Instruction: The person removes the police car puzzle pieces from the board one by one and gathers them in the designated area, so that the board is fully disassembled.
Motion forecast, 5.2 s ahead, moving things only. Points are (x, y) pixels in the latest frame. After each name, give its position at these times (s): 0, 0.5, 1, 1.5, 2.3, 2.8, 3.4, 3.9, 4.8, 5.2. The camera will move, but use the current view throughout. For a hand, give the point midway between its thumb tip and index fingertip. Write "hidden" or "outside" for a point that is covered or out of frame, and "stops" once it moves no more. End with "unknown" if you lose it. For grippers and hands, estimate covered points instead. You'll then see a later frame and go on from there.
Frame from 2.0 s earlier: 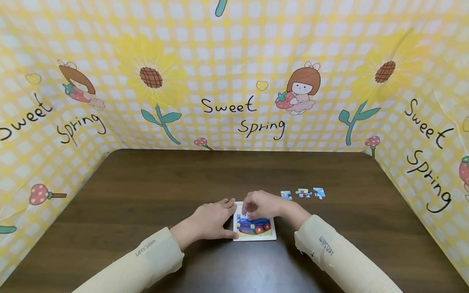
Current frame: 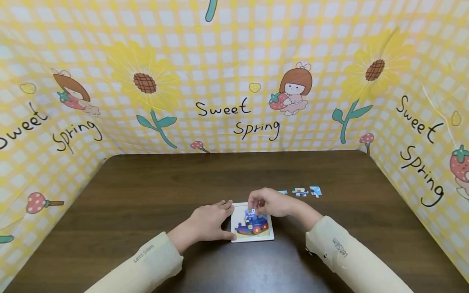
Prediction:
blue and white puzzle piece with car hood: (251, 216) (262, 209) (274, 204) (284, 205) (287, 210) stops
blue puzzle piece with windshield and yellow badge: (253, 224) (253, 224) (253, 224) (253, 224) (253, 224) (253, 224) (252, 221) (251, 221) (249, 218) (255, 213)
right hand: (244, 211) (255, 206) (267, 200) (277, 201) (272, 202) (248, 210) (244, 218) (243, 219) (241, 213) (246, 207)

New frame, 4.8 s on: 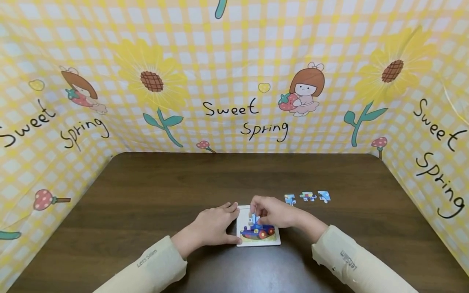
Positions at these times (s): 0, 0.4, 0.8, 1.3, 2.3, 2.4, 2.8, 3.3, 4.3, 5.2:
blue puzzle piece with windshield and yellow badge: (255, 222) (262, 218) (276, 208) (294, 203) (312, 209) stops
right hand: (247, 217) (252, 211) (267, 201) (284, 196) (301, 203) (302, 204) (302, 203) (270, 208) (256, 225) (257, 222)

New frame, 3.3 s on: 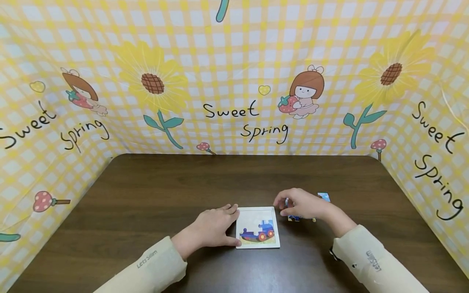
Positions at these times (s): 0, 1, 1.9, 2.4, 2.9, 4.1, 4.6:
blue puzzle piece with car rear window: (267, 225) (267, 226) (266, 226) (266, 226) (267, 221) (308, 204) (324, 207)
right hand: (270, 209) (256, 227) (257, 224) (257, 225) (258, 219) (297, 201) (311, 202)

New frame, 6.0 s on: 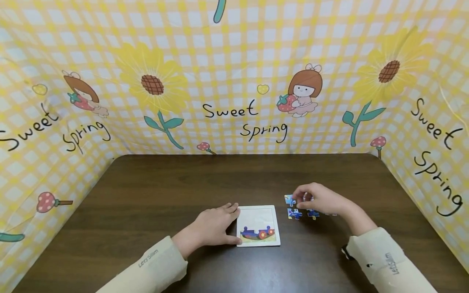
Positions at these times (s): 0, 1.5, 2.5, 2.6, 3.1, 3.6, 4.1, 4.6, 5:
yellow corner puzzle piece with car bumper: (247, 235) (248, 235) (246, 230) (248, 227) (262, 223) (283, 216) (294, 222) (296, 228) (297, 229)
right hand: (286, 202) (241, 231) (240, 223) (241, 221) (254, 217) (275, 210) (286, 216) (288, 220) (289, 220)

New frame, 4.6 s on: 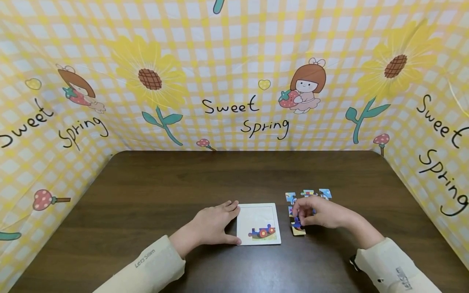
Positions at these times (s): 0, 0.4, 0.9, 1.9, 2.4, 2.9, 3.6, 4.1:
edge puzzle piece with red front wheel: (259, 234) (259, 234) (259, 234) (259, 234) (259, 234) (258, 234) (259, 233) (266, 223)
right hand: (289, 219) (290, 219) (270, 217) (254, 231) (253, 230) (253, 230) (253, 229) (260, 218)

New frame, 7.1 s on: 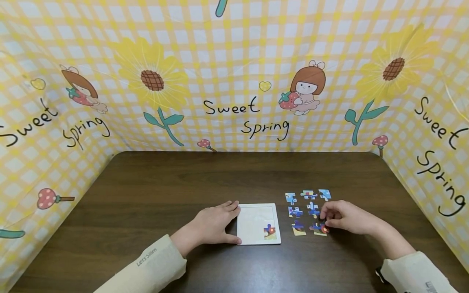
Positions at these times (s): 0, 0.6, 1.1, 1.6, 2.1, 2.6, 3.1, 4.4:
corner puzzle piece with red rear wheel: (270, 233) (270, 233) (270, 233) (270, 232) (269, 232) (269, 231) (269, 229) (296, 213)
right hand: (313, 220) (286, 213) (265, 219) (263, 225) (262, 225) (261, 225) (261, 223) (288, 205)

